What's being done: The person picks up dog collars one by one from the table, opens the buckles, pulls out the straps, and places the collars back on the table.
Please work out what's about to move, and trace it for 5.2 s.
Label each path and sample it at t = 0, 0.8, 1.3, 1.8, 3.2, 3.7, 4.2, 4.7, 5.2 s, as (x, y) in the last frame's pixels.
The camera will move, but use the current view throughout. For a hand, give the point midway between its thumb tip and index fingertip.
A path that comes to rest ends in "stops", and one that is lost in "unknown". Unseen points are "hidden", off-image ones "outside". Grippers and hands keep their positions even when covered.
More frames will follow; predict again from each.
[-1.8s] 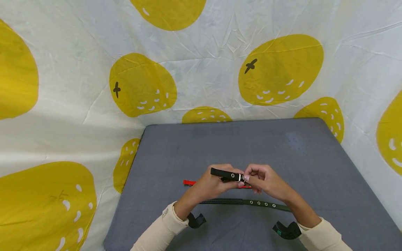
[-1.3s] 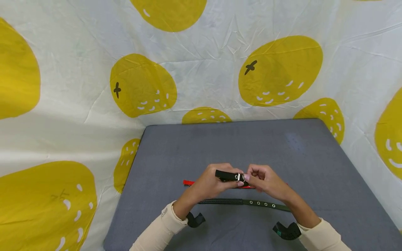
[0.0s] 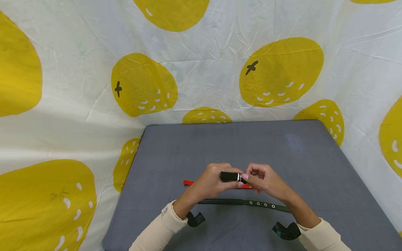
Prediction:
black dog collar: (235, 178) (235, 177) (235, 174) (236, 173) (237, 173) (236, 172) (237, 172) (239, 172) (241, 168)
left hand: (247, 182) (245, 180) (242, 178) (243, 177) (242, 177) (242, 176) (242, 176) (241, 175) (241, 168)
right hand: (251, 181) (251, 181) (248, 178) (248, 175) (250, 176) (250, 175) (252, 174) (255, 174) (259, 171)

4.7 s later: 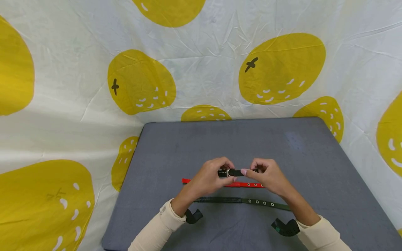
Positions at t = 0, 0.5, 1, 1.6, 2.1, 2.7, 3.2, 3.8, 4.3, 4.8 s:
black dog collar: (237, 173) (239, 170) (241, 169) (239, 167) (237, 167) (236, 170) (237, 171) (237, 164) (238, 163) (239, 166)
left hand: (239, 176) (239, 170) (238, 173) (227, 163) (215, 154) (200, 151) (191, 152) (186, 154) (190, 155) (197, 163)
right hand: (254, 175) (258, 173) (260, 172) (264, 160) (271, 155) (281, 151) (285, 156) (288, 156) (287, 155) (290, 161)

